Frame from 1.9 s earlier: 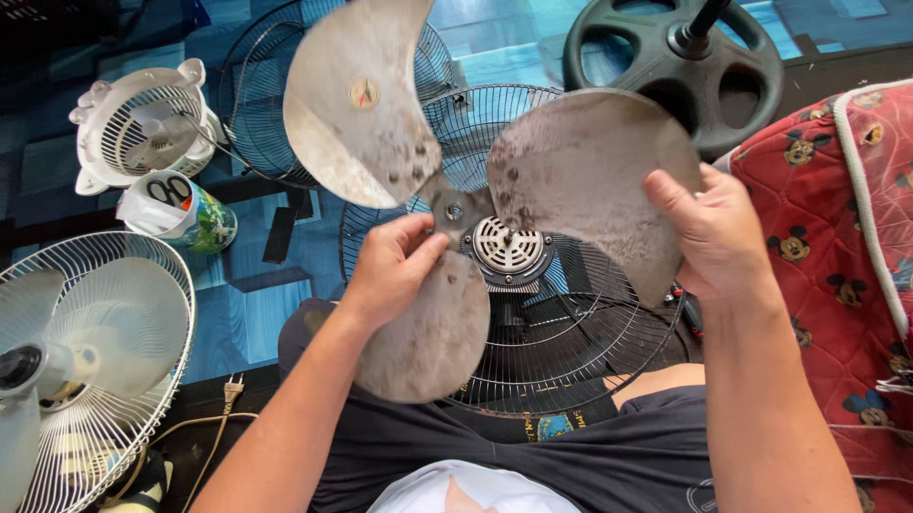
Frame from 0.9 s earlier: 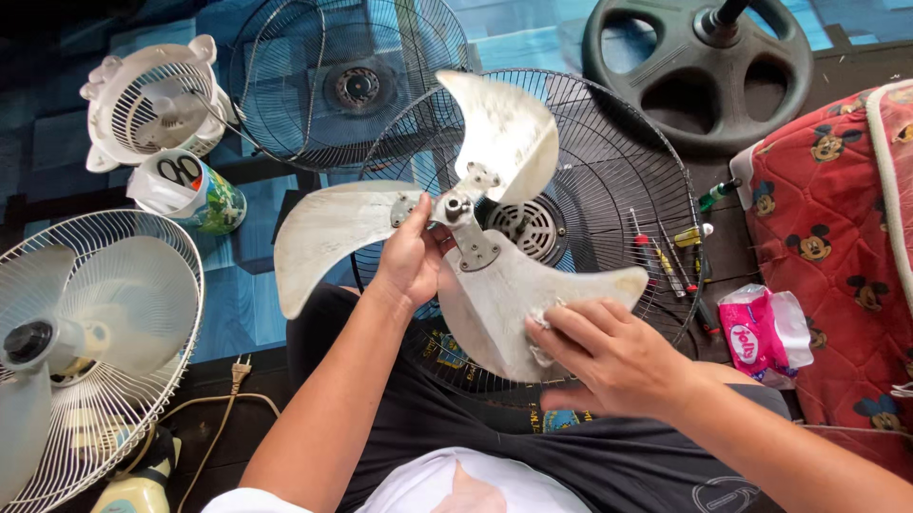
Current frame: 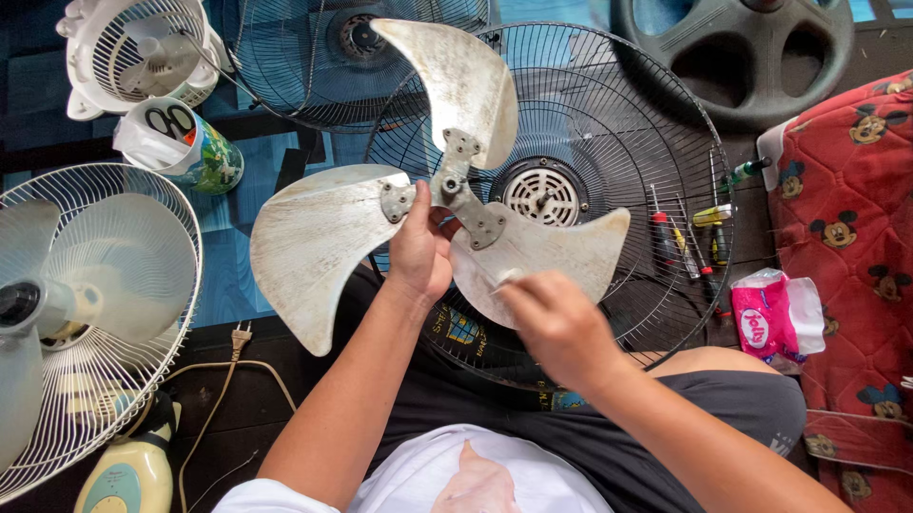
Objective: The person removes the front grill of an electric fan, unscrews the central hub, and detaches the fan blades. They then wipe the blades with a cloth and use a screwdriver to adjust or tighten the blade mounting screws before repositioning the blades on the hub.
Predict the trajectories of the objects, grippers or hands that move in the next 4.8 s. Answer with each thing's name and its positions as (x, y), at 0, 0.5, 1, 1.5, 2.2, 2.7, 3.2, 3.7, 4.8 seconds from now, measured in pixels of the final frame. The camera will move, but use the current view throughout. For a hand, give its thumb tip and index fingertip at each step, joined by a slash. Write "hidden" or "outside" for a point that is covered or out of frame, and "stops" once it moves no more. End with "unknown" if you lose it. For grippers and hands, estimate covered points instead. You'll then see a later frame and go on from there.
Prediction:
three-blade metal fan propeller: (451, 190) (436, 197) (428, 198) (474, 232) (469, 236) (468, 235) (469, 153) (479, 196) (475, 189)
crumpled white wiping cloth: (505, 279) (561, 227) (647, 240) (571, 149) (631, 71) (665, 152) (714, 152) (819, 218) (836, 144)
left hand: (420, 184)/(440, 184) (400, 191)/(436, 194) (395, 188)/(426, 192) (465, 232)/(487, 236) (459, 244)/(475, 247) (459, 237)/(475, 239) (485, 170)/(454, 189) (497, 203)/(450, 203) (489, 200)/(454, 192)
right hand: (518, 307)/(506, 286) (558, 238)/(558, 223) (647, 253)/(653, 235) (558, 171)/(558, 149) (621, 86)/(625, 62) (648, 152)/(658, 144) (688, 150)/(721, 133) (785, 213)/(803, 206) (825, 151)/(832, 140)

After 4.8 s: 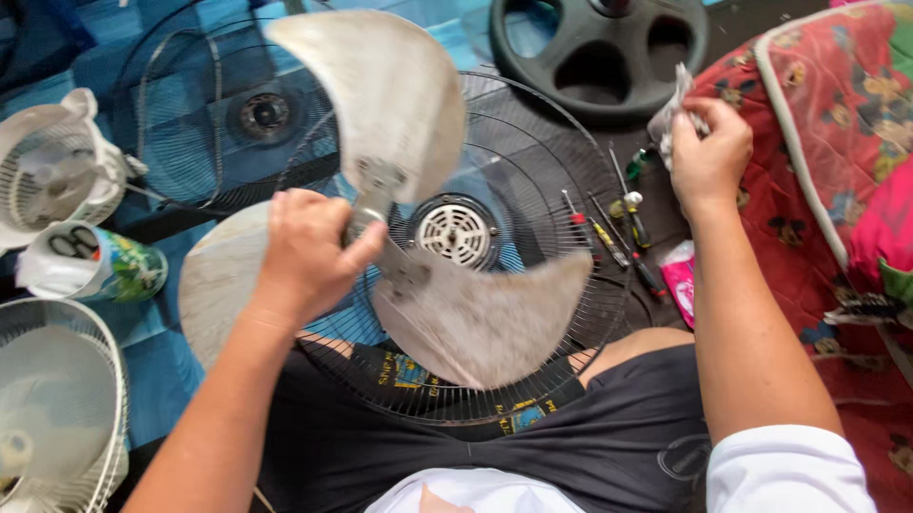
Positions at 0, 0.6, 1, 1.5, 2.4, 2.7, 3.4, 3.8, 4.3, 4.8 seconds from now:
three-blade metal fan propeller: (368, 225) (405, 209) (422, 214) (402, 212) (326, 173) (349, 200) (462, 279) stops
crumpled white wiping cloth: (673, 117) (600, 268) (597, 286) stops
red and black screwdriver: (579, 227) (579, 227) (579, 227) (569, 219) (539, 176) (512, 229) (524, 270) (512, 274) (475, 286) (452, 284)
left hand: (382, 232)/(351, 232) (424, 204)/(388, 219) (432, 209)/(405, 228) (395, 194)/(385, 224) (328, 171)/(348, 153) (355, 217)/(386, 203) (476, 292)/(501, 298) (470, 296)/(484, 312) (459, 317)/(470, 320) (461, 319)/(468, 319)
right hand: (679, 121)/(682, 111) (594, 268)/(593, 262) (587, 232)/(605, 221) (559, 244)/(576, 242) (530, 205)/(522, 195) (538, 264)/(541, 224) (558, 290)/(570, 263) (539, 285)/(555, 250) (499, 286)/(509, 252) (473, 295)/(471, 256)

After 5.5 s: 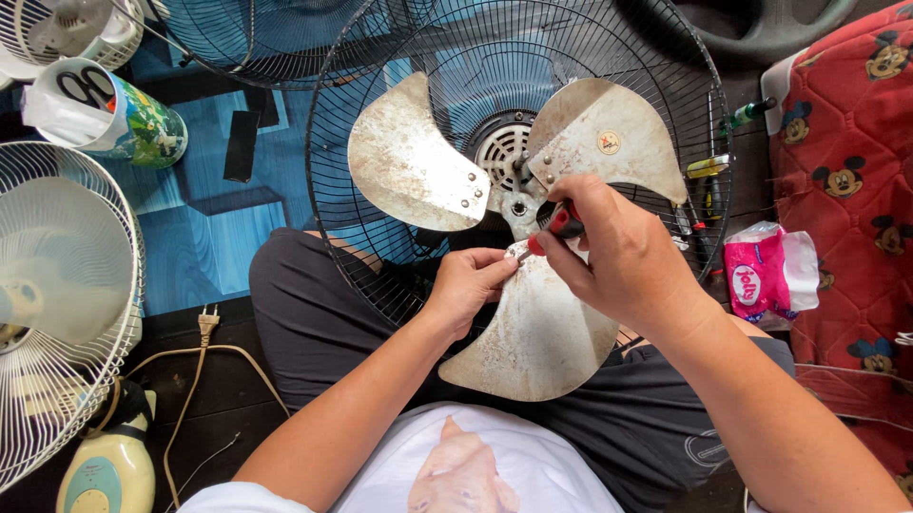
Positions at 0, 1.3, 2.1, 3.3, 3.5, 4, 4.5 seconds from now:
red and black screwdriver: (551, 228) (569, 217) (535, 214) (565, 217) (550, 224) (566, 207) (558, 200)
left hand: (515, 259)/(519, 260) (520, 255)/(514, 230) (523, 257)/(521, 247) (516, 260)/(510, 243) (515, 260)/(505, 243) (526, 247)/(523, 228) (528, 246)/(524, 233)
right hand: (537, 241)/(560, 193) (558, 226)/(580, 178) (527, 232)/(528, 182) (565, 218)/(582, 178) (545, 227)/(562, 189) (566, 205)/(588, 166) (553, 214)/(561, 159)

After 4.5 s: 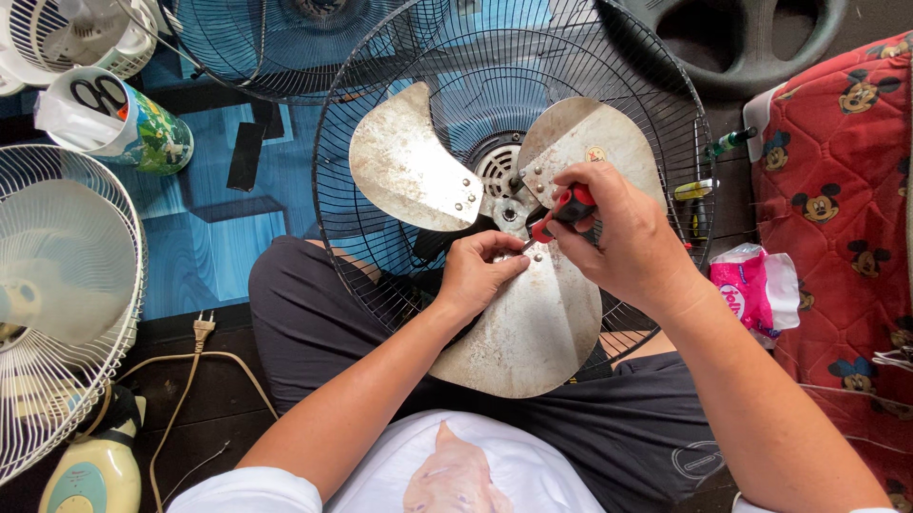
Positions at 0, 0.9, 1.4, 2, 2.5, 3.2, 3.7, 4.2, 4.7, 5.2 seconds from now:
red and black screwdriver: (559, 215) (556, 211) (564, 215) (589, 226) (571, 223) (575, 228) (619, 159) (602, 165) (591, 170) (594, 168)
left hand: (527, 260)/(524, 248) (528, 260)/(524, 252) (531, 265)/(525, 247) (540, 268)/(539, 246) (542, 266)/(543, 253) (539, 267)/(542, 251) (538, 260)/(537, 242) (537, 261)/(536, 249) stops
right hand: (554, 228)/(563, 177) (541, 229)/(547, 180) (557, 207)/(574, 164) (583, 222)/(602, 182) (567, 233)/(573, 183) (570, 233)/(578, 180) (614, 152)/(655, 122) (591, 163)/(626, 132) (581, 168)/(610, 123) (578, 169)/(610, 147)

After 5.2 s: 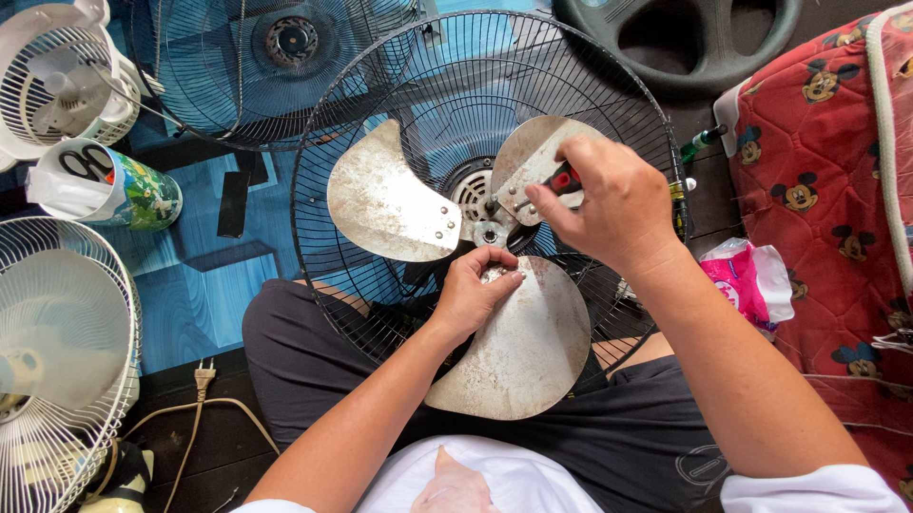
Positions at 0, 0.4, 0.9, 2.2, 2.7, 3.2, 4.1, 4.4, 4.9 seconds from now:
red and black screwdriver: (553, 185) (546, 193) (588, 191) (570, 198) (576, 193) (577, 192) (556, 175) stops
right hand: (539, 187)/(567, 163) (539, 192)/(554, 157) (583, 182)/(613, 161) (560, 191)/(584, 168) (555, 197)/(580, 154) (562, 196)/(593, 158) (548, 170)/(578, 143) (546, 174)/(577, 147) (539, 172)/(570, 151)

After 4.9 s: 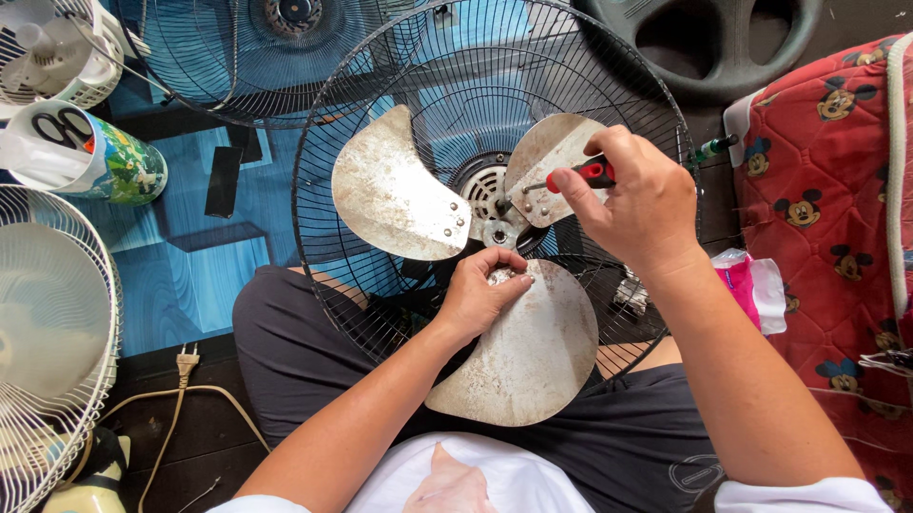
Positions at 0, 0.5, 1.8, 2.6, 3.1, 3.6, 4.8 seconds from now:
red and black screwdriver: (573, 178) (572, 176) (516, 188) (516, 184) (503, 184) (503, 186) (498, 173)
left hand: (530, 281)/(524, 270) (531, 282)/(525, 272) (453, 247)/(462, 241) stops
right hand: (561, 171)/(596, 152) (568, 169)/(594, 131) (512, 173)/(537, 158) (508, 169)/(531, 152) (502, 168)/(517, 148) (496, 178)/(516, 148) (494, 159)/(519, 138)

